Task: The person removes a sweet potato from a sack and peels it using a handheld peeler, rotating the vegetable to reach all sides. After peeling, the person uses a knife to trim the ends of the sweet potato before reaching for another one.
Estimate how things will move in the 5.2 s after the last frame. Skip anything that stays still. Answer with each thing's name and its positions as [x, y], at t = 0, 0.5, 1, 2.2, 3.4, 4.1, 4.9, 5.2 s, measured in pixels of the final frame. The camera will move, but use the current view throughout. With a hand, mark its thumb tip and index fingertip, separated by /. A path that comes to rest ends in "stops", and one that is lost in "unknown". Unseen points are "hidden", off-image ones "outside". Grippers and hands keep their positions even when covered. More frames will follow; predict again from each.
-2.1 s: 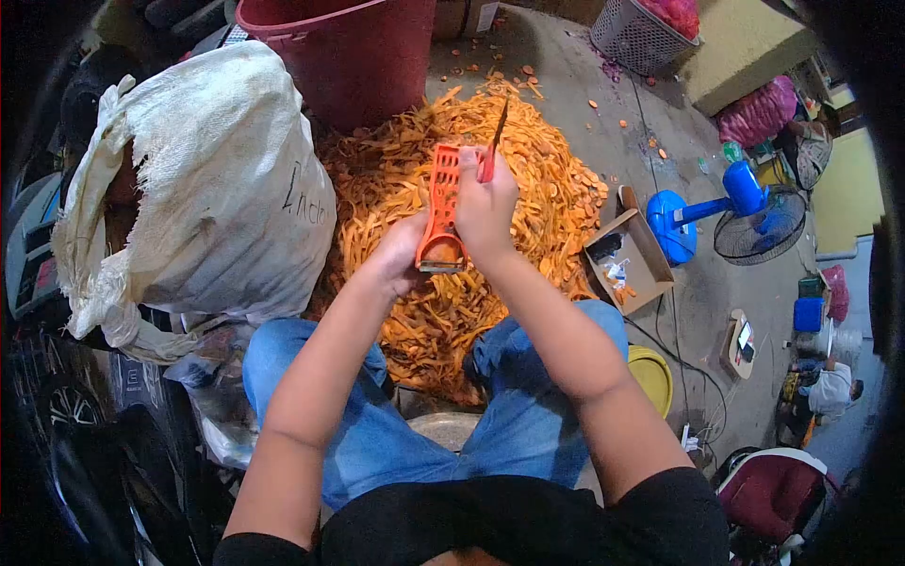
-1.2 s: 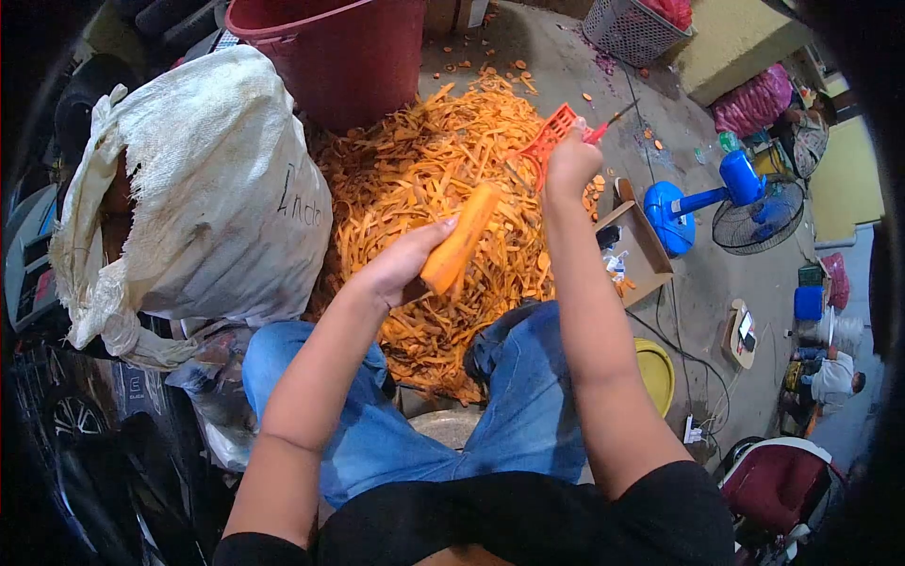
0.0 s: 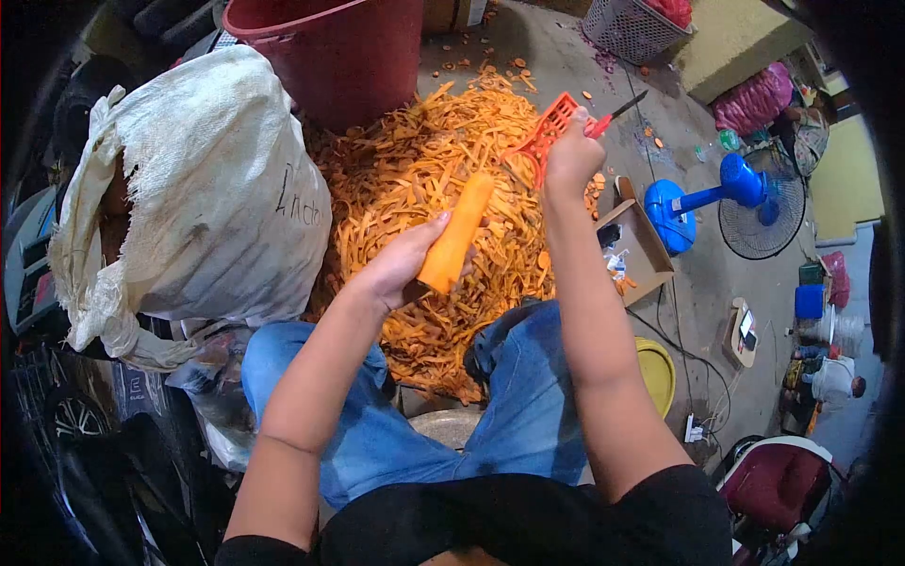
orange plastic peeler: [543, 136] [457, 184] [518, 146] [471, 229] [451, 245] [462, 226] [445, 236] [458, 235]
red-handled knife: [611, 117] [516, 121] [586, 110] [439, 185] [436, 188] [463, 135] [419, 190] [441, 175]
smaller orange sweet potato: [458, 232] [446, 226] [464, 234] [412, 192] [387, 200] [411, 187] [399, 187] [407, 212]
left hand: [446, 214]/[478, 223] [434, 199]/[464, 213] [449, 214]/[473, 238] [431, 214]/[418, 213] [371, 165]/[406, 176] [410, 213]/[398, 187] [414, 209]/[403, 190] [415, 231]/[410, 209]
right hand: [583, 113]/[569, 122] [493, 128]/[487, 140] [558, 106]/[548, 118] [457, 191]/[456, 181] [442, 208]/[445, 206] [442, 162]/[441, 168] [441, 196]/[446, 192] [445, 197]/[446, 199]

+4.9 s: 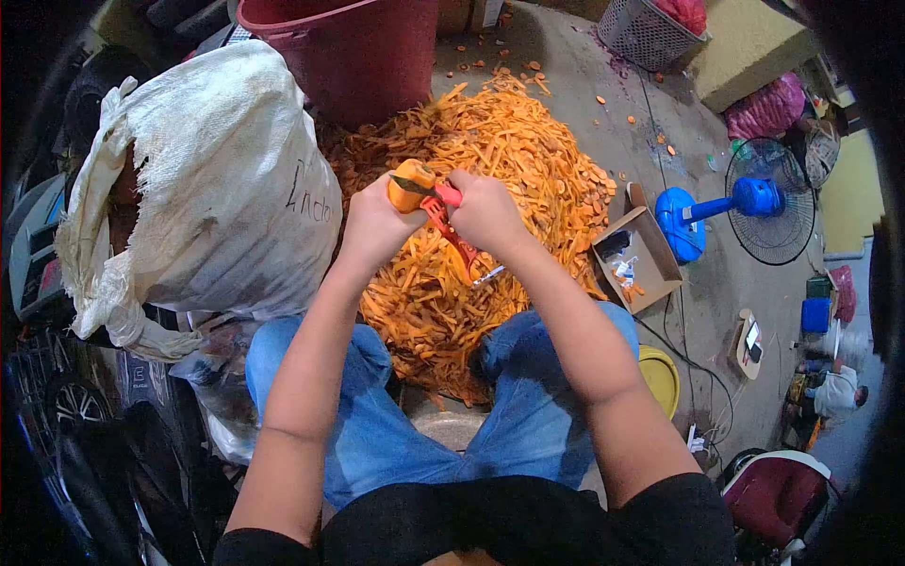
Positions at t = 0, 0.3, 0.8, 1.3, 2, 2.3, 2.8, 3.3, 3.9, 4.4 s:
orange plastic peeler: [455, 238] [468, 237] [496, 210] [517, 191] [505, 195] [500, 200] [499, 201] [494, 203] [499, 201] [520, 180]
red-handled knife: [430, 191] [453, 177] [490, 159] [519, 121] [507, 146] [498, 151] [497, 155] [492, 157] [497, 153] [553, 114]
smaller orange sweet potato: [410, 187] [418, 213] [411, 292] hidden hidden hidden hidden hidden hidden hidden
large orange sweet potato: hidden hidden hidden hidden hidden hidden hidden hidden [100, 202] [469, 185]
left hand: [424, 210]/[414, 190] [426, 231]/[421, 210] [396, 299]/[402, 282] outside [151, 233]/[153, 204] [152, 223]/[150, 201] [140, 168]/[130, 143] [141, 115]/[130, 90] [62, 267]/[70, 220] [412, 217]/[476, 180]
right hand: [452, 197]/[458, 194] [456, 198]/[457, 200] [491, 176]/[496, 178] [509, 148]/[509, 156] [495, 155]/[504, 161] [490, 160]/[501, 165] [486, 163]/[499, 168] [484, 166]/[497, 170] [490, 162]/[492, 166] [523, 126]/[514, 139]

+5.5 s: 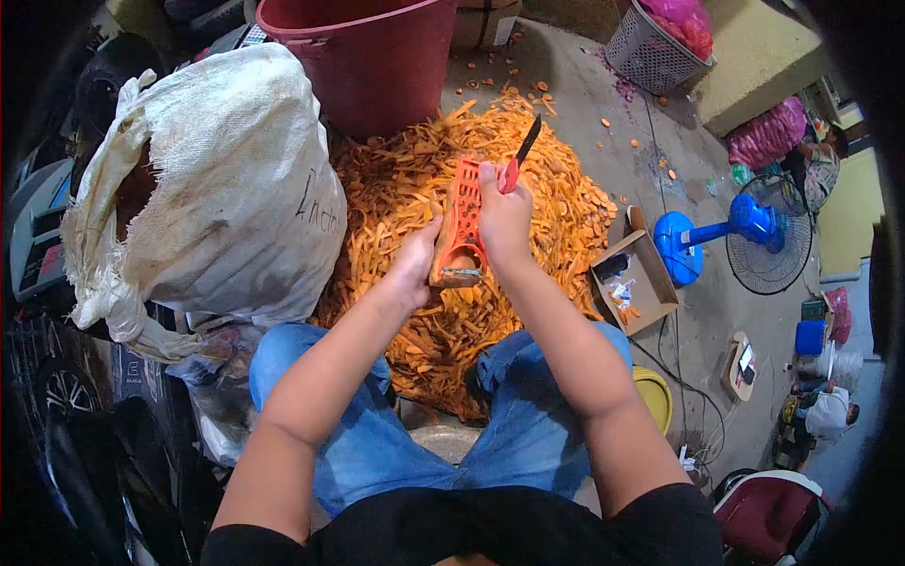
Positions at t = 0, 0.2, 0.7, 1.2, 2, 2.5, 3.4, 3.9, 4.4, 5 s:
orange plastic peeler: [464, 224] [465, 223] [493, 192] [458, 228] [471, 206] [460, 226] [530, 176] [468, 208] [456, 220] [533, 178]
red-handled knife: [519, 157] [519, 159] [555, 150] [511, 161] [532, 154] [501, 181] [585, 146] [508, 171] [512, 157] [598, 144]
large orange sweet potato: [448, 241] [451, 247] [456, 250] [450, 251] [445, 237] [454, 259] [458, 246] [456, 264] [448, 257] [467, 249]
left hand: [441, 217]/[467, 220] [444, 218]/[471, 224] [445, 227]/[468, 239] [443, 225]/[465, 228] [434, 220]/[459, 229] [442, 221]/[466, 224] [444, 231]/[468, 243] [453, 231]/[473, 240] [439, 218]/[464, 227] [451, 231]/[473, 249]
right hand: [487, 165]/[480, 182] [494, 163]/[486, 180] [522, 154]/[512, 167] [485, 170]/[481, 189] [514, 157]/[503, 168] [490, 171]/[486, 188] [562, 149]/[552, 165] [498, 162]/[498, 177] [492, 166]/[483, 174] [568, 145]/[554, 162]

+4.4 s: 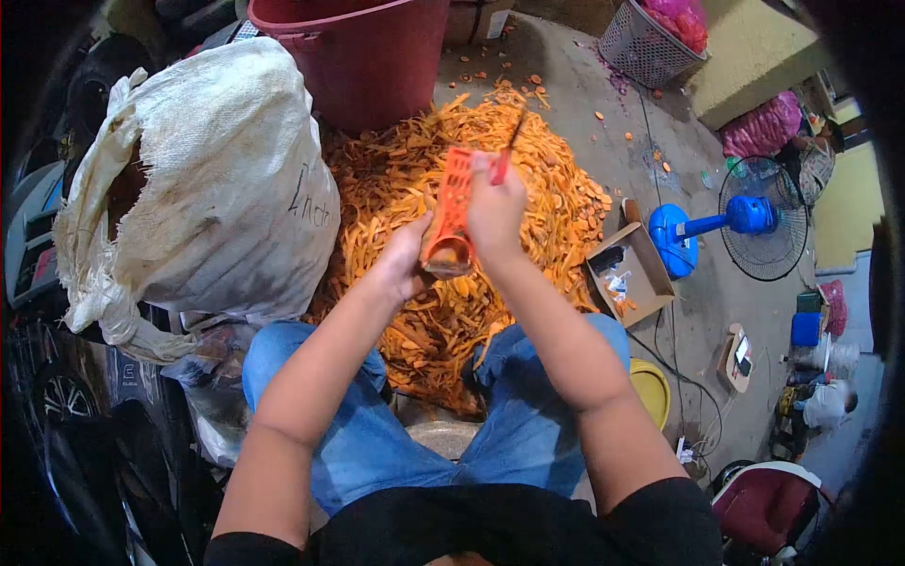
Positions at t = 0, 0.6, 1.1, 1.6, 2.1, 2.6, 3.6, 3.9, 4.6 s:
orange plastic peeler: [451, 212] [529, 169] [535, 168] [477, 200] [454, 220] [544, 170] [469, 200] [503, 180] [502, 177]
red-handled knife: [508, 149] [595, 135] [580, 155] [521, 168] [506, 160] [593, 157] [539, 147] [551, 157] [550, 153]
large orange sweet potato: [444, 250] [463, 242] [476, 269] [463, 258] [450, 253] [475, 253] [446, 228] [466, 261] [464, 260]
left hand: [434, 211]/[459, 219] [446, 223]/[469, 242] [466, 244]/[483, 260] [457, 230]/[480, 245] [441, 217]/[464, 227] [460, 228]/[482, 243] [434, 206]/[464, 215] [454, 225]/[479, 250] [454, 225]/[475, 240]
right hand: [488, 157]/[479, 165] [564, 136]/[550, 153] [569, 143]/[565, 153] [510, 157]/[506, 167] [494, 164]/[486, 172] [587, 146]/[576, 155] [510, 150]/[497, 160] [542, 144]/[535, 152] [541, 141]/[536, 151]

